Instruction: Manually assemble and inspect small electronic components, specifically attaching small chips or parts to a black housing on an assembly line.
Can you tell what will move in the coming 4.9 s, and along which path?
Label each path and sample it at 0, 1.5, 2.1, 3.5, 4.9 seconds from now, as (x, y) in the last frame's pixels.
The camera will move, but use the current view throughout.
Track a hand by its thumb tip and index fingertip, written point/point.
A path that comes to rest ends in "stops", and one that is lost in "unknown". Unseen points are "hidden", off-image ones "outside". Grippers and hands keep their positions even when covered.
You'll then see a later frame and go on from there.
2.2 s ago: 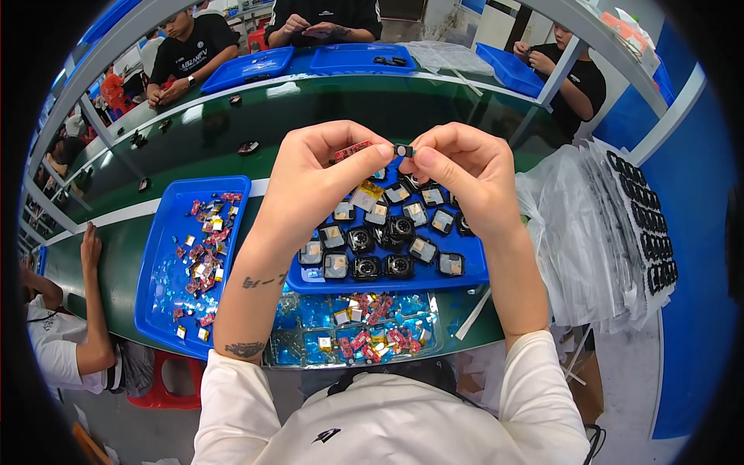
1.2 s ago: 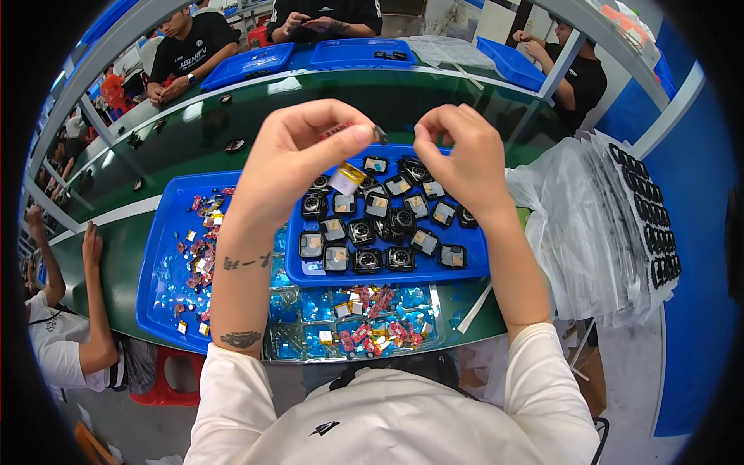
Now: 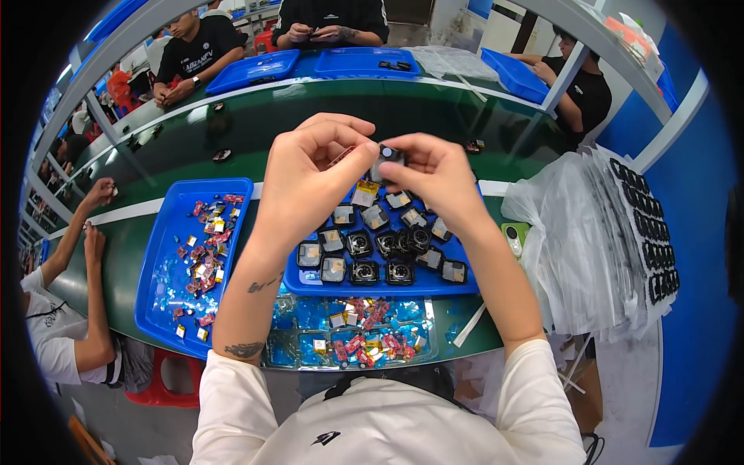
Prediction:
red circuit board with battery: (345, 156) (389, 152) (411, 147) (382, 232) hidden
black square housing: (388, 160) (406, 149) (424, 148) (391, 232) hidden
left hand: (372, 147)/(372, 150) (396, 159)/(390, 150) (401, 166)/(392, 162) (374, 230)/(366, 225) (390, 136)/(368, 166)
right hand: (385, 166)/(379, 147) (418, 143)/(406, 124) (427, 138)/(423, 123) (404, 246)/(390, 239) (356, 317)/(348, 306)

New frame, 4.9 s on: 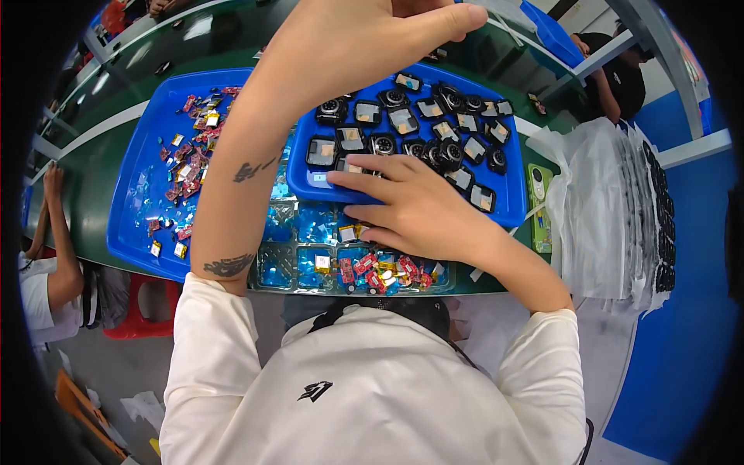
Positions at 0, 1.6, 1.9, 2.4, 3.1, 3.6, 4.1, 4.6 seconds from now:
red circuit board with battery: hidden (461, 42) (459, 62) (471, 64) (472, 23) (453, 47) (435, 33) (434, 40)
red circuit board with battery: hidden (464, 74) (460, 80) (453, 93) (442, 136) (427, 183) stops
left hand: (485, 21)/(444, 48) (446, 50)/(435, 48) (446, 62)/(434, 61) (458, 56)/(456, 55) (457, 24)/(445, 28) (469, 53)/(461, 39) (465, 49)/(455, 49) (467, 56)/(457, 60)
right hand: (369, 234)/(361, 220) (491, 41)/(504, 34) (473, 72)/(474, 36) (490, 58)/(477, 59) (448, 101)/(436, 64) (493, 55)/(481, 46) (500, 57)/(497, 40) (506, 66)/(501, 42)

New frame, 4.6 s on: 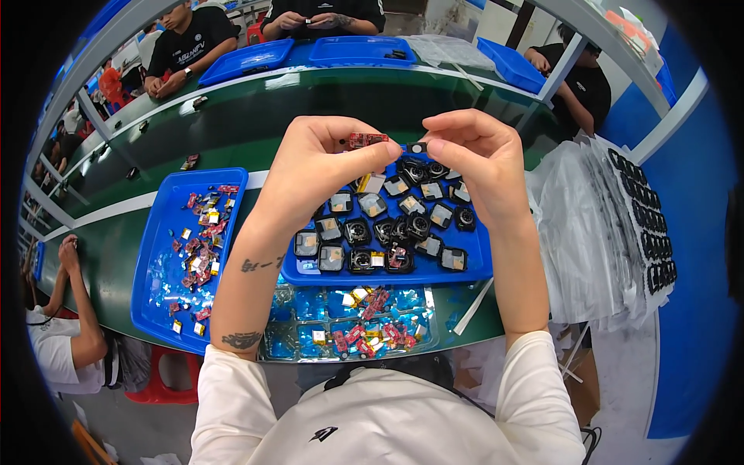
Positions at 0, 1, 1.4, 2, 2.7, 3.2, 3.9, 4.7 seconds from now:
red circuit board with battery: (367, 141) (342, 139) (343, 133) (356, 137) (359, 137) (353, 139) (367, 144) (426, 140)
black square housing: (418, 227) (416, 222) (400, 171) (397, 147) (395, 158) (391, 159) (401, 156) (457, 143)
left hand: (395, 149)/(393, 151) (391, 140)/(388, 140) (383, 137)/(380, 135) (380, 142)/(374, 138) (373, 142)/(366, 136) (373, 140)/(368, 133) (382, 136)/(376, 126) (401, 152)/(397, 148)
right hand: (432, 145)/(425, 123) (424, 245)/(430, 210) (406, 178)/(414, 169) (405, 137)/(401, 127) (396, 147)/(388, 127) (396, 149)/(385, 127) (404, 137)/(395, 121) (416, 136)/(423, 125)

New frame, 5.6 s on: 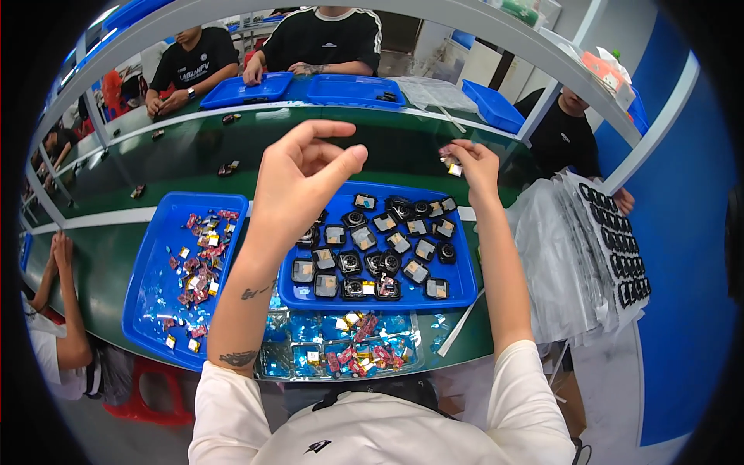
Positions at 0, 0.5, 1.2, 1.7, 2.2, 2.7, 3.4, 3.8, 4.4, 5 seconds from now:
red circuit board with battery: (448, 155) (424, 200) hidden hidden hidden hidden hidden hidden hidden hidden
black square housing: (453, 156) (428, 204) hidden hidden hidden hidden hidden hidden hidden hidden
red circuit board with battery: hidden hidden (364, 330) (409, 271) (408, 189) (409, 197) (387, 195) (369, 198) (371, 195) (361, 181)
left hand: (364, 150)/(351, 134) (365, 138)/(367, 129) (385, 153)/(383, 147) (397, 187)/(394, 179) (393, 195)/(395, 184) (399, 205)/(393, 195) (404, 193)/(398, 186) (396, 194)/(394, 195) (401, 199)/(398, 198) (397, 186)/(392, 188)
right hand: (451, 147)/(450, 143) (477, 153)/(467, 165) (382, 320)/(365, 316) (404, 283)/(406, 257) (421, 184)/(423, 151) (423, 187)/(416, 167) (423, 179)/(424, 171) (427, 184)/(421, 174) (427, 190)/(434, 185) (405, 261)/(394, 243)

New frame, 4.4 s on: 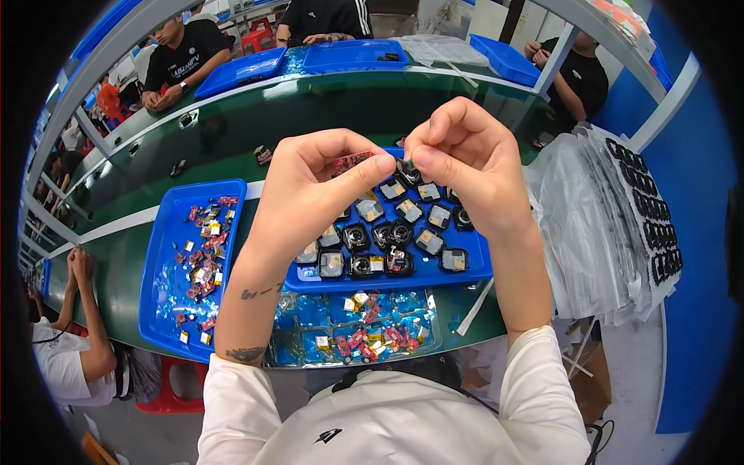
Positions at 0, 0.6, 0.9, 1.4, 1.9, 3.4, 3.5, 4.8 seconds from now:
red circuit board with battery: (352, 163) (331, 151) (323, 142) (330, 145) (337, 155) (390, 143) (389, 142) (401, 136)
black square housing: (400, 232) (399, 230) (395, 188) (392, 129) (386, 151) (408, 138) stops
left hand: (390, 163)/(388, 162) (377, 149)/(374, 151) (370, 139)/(367, 142) (363, 139)/(361, 142) (366, 149)/(362, 150) (383, 148)/(378, 147) (383, 148)/(378, 147) (331, 99)/(322, 61)
right hand: (419, 149)/(429, 142) (417, 229)/(403, 210) (417, 207)/(416, 190) (398, 151)/(392, 140) (390, 150)/(376, 127) (403, 133)/(399, 117) (401, 134)/(398, 118) (421, 132)/(413, 128)

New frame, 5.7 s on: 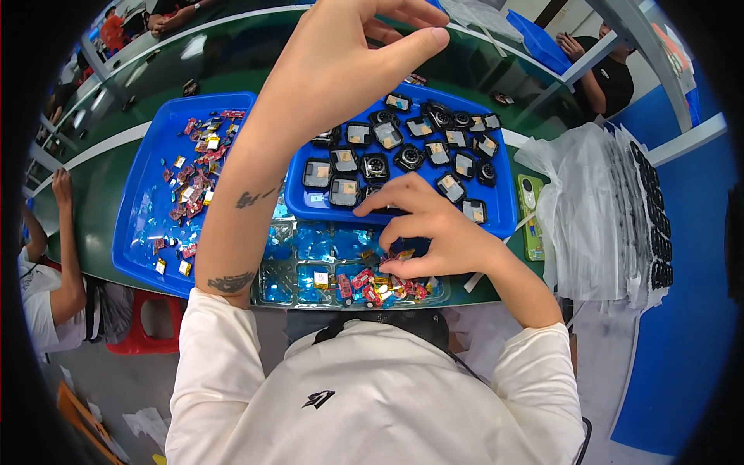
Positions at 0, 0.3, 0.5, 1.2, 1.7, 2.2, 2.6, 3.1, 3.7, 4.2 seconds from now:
red circuit board with battery: (389, 258) (382, 225) (388, 226) (398, 223) (443, 64) (419, 81) (424, 81) hidden hidden hidden
left hand: (455, 39)/(444, 28) (450, 49)/(449, 40) (446, 54)/(441, 46) (449, 65)/(441, 58) (449, 72)/(428, 66) (457, 99)/(445, 90) (458, 93)/(448, 93) unknown
right hand: (394, 267)/(392, 249) (394, 239)/(380, 224) (399, 227)/(379, 213) (402, 209)/(387, 183) (456, 75)/(457, 52) (471, 85)/(470, 91) (492, 81)/(476, 97) (692, 153)/(688, 118) (701, 341)/(708, 310) (664, 209)/(660, 183)

